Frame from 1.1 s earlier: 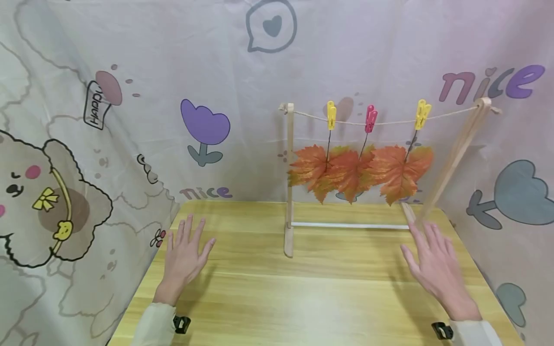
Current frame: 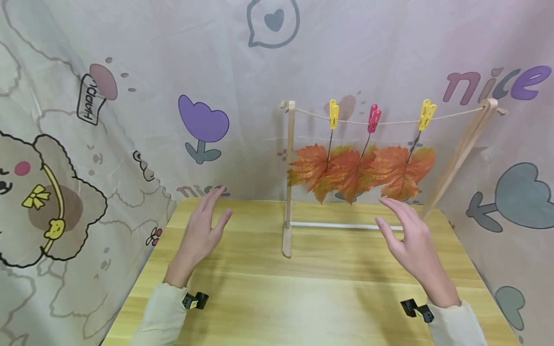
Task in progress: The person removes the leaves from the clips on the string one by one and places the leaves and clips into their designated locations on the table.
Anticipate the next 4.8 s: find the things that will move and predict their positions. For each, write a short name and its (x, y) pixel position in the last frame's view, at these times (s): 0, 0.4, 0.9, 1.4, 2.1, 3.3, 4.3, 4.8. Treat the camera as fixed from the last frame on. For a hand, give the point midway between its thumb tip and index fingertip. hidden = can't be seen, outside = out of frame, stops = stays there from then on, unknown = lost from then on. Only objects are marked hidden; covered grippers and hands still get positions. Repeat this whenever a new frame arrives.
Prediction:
yellow clothespin: (333, 114) (333, 114) (333, 114) (333, 114) (333, 114) (334, 116) (330, 117) (329, 103)
orange maple leaf: (313, 172) (313, 172) (313, 172) (313, 172) (313, 172) (317, 173) (320, 179) (319, 183)
left hand: (220, 200) (227, 186) (245, 174) (264, 155) (298, 126) (333, 105) (327, 103) (324, 89)
right hand: (376, 211) (370, 195) (358, 181) (352, 166) (337, 144) (326, 138) (324, 144) (321, 148)

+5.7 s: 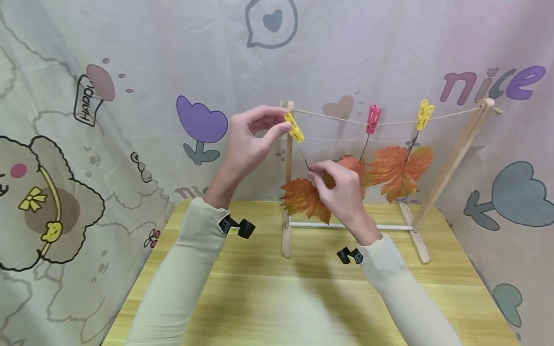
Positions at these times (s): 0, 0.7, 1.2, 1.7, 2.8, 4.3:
yellow clothespin: (294, 129) (267, 161) (264, 184) (261, 203) (260, 225) (260, 241)
orange maple leaf: (309, 197) (308, 210) (314, 229) (321, 244) (329, 264) (319, 281)
left hand: (285, 118) (261, 152) (259, 184) (256, 205) (253, 229) (254, 243)
right hand: (303, 172) (310, 191) (323, 201) (329, 211) (324, 227) (313, 243)

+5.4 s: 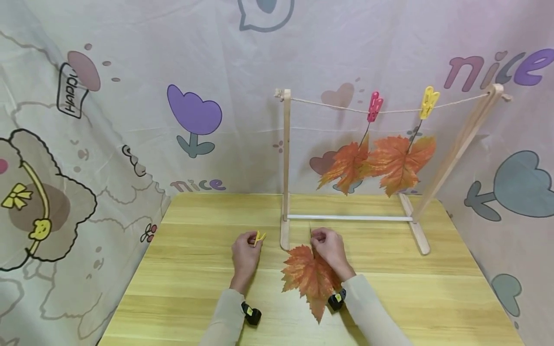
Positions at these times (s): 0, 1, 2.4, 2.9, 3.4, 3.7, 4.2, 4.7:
left hand: (253, 239) (254, 240) (263, 223) (268, 216) (274, 207) (280, 199) (289, 186) (297, 166)
right hand: (307, 238) (311, 237) (336, 223) (347, 216) (355, 208) (360, 203) (365, 190) (371, 173)

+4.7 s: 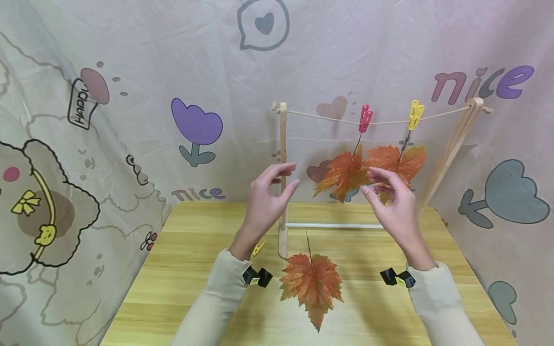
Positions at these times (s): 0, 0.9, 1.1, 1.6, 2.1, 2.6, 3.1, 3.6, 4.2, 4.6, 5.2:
red clothespin: (365, 118) (365, 118) (365, 118) (365, 118) (363, 119) (364, 122) (363, 120) (363, 111) (356, 101) (353, 106) (324, 130)
orange maple leaf: (344, 174) (344, 174) (344, 174) (344, 174) (351, 179) (351, 178) (351, 180) (351, 182) (352, 188) (350, 193) (349, 203)
left hand: (293, 174) (332, 134) (338, 125) (355, 105) (363, 109) (365, 114) (363, 110) (358, 99) (346, 90) (342, 97) (317, 122)
right hand: (363, 181) (362, 150) (360, 147) (354, 144) (355, 148) (357, 150) (358, 152) (357, 156) (358, 161) (357, 167) (357, 178)

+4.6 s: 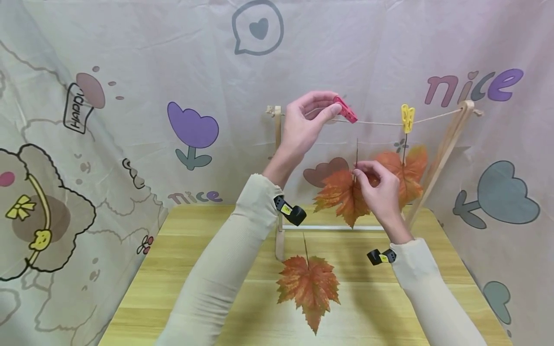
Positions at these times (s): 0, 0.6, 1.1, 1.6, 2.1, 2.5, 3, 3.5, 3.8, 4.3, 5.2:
red clothespin: (346, 110) (319, 133) (299, 156) (290, 178) (278, 196) (268, 211) (257, 230) (245, 238) (241, 243) (238, 244) (236, 250)
orange maple leaf: (345, 195) (345, 205) (344, 215) (345, 228) (352, 237) (353, 250) (353, 262) (352, 275) (353, 279) (351, 282) (351, 286)
left hand: (336, 101) (311, 125) (293, 148) (283, 171) (271, 193) (261, 207) (250, 227) (238, 236) (234, 239) (231, 246) (232, 252)
right hand: (352, 169) (352, 180) (353, 193) (353, 207) (357, 216) (358, 224) (356, 233) (353, 243) (352, 247) (346, 251) (344, 255)

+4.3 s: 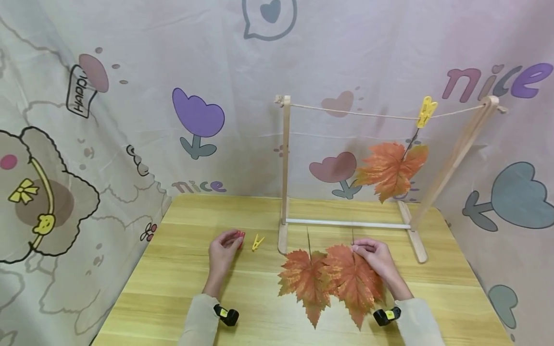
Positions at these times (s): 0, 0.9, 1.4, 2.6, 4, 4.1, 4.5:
left hand: (233, 237) (234, 243) (235, 243) (236, 239) (253, 225) (254, 224) (261, 219)
right hand: (350, 247) (347, 251) (347, 251) (351, 248) (367, 235) (369, 235) (378, 231)

